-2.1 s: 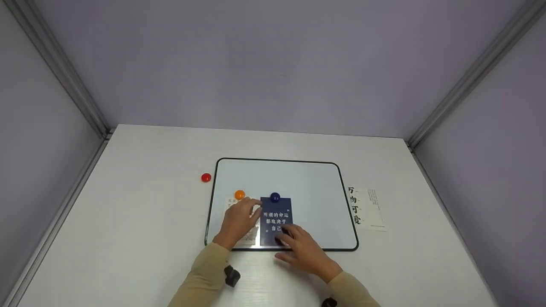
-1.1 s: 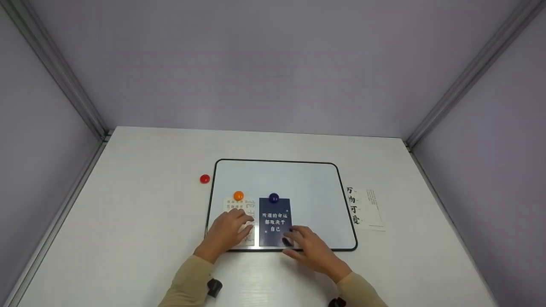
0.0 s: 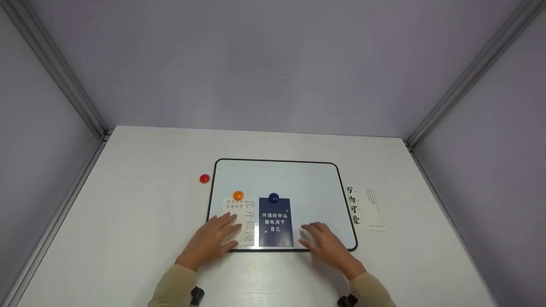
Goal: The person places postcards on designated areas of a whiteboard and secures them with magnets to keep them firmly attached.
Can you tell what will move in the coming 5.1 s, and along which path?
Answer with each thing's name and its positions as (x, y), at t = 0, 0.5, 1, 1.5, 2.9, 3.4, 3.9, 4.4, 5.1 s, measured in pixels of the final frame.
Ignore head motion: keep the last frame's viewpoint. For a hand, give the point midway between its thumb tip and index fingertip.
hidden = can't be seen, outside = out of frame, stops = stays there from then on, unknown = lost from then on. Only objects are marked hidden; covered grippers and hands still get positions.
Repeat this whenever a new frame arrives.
right hand: (301, 231) (307, 228) (312, 226) (317, 223) (337, 216) (345, 213) (358, 214) (370, 214) (381, 216)

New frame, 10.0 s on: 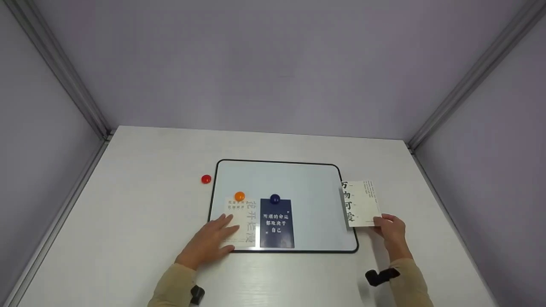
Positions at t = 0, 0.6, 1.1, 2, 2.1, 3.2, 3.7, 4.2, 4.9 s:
white postcard with black calligraphy: (361, 204) (357, 204) (352, 205) (345, 208) (344, 208) (333, 213) (329, 215) (325, 218) (323, 221)
right hand: (376, 216) (371, 217) (366, 218) (360, 219) (360, 219) (348, 224) (345, 225) (341, 229) (338, 232)

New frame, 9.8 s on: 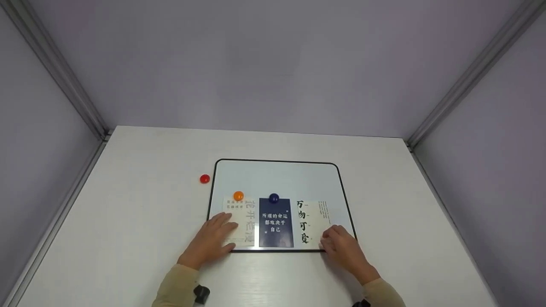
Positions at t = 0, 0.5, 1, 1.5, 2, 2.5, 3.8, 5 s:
left hand: (237, 231) (234, 228) (231, 225) (228, 221) (225, 213) (220, 208) (211, 193) (206, 180)
right hand: (323, 237) (315, 238) (311, 239) unknown

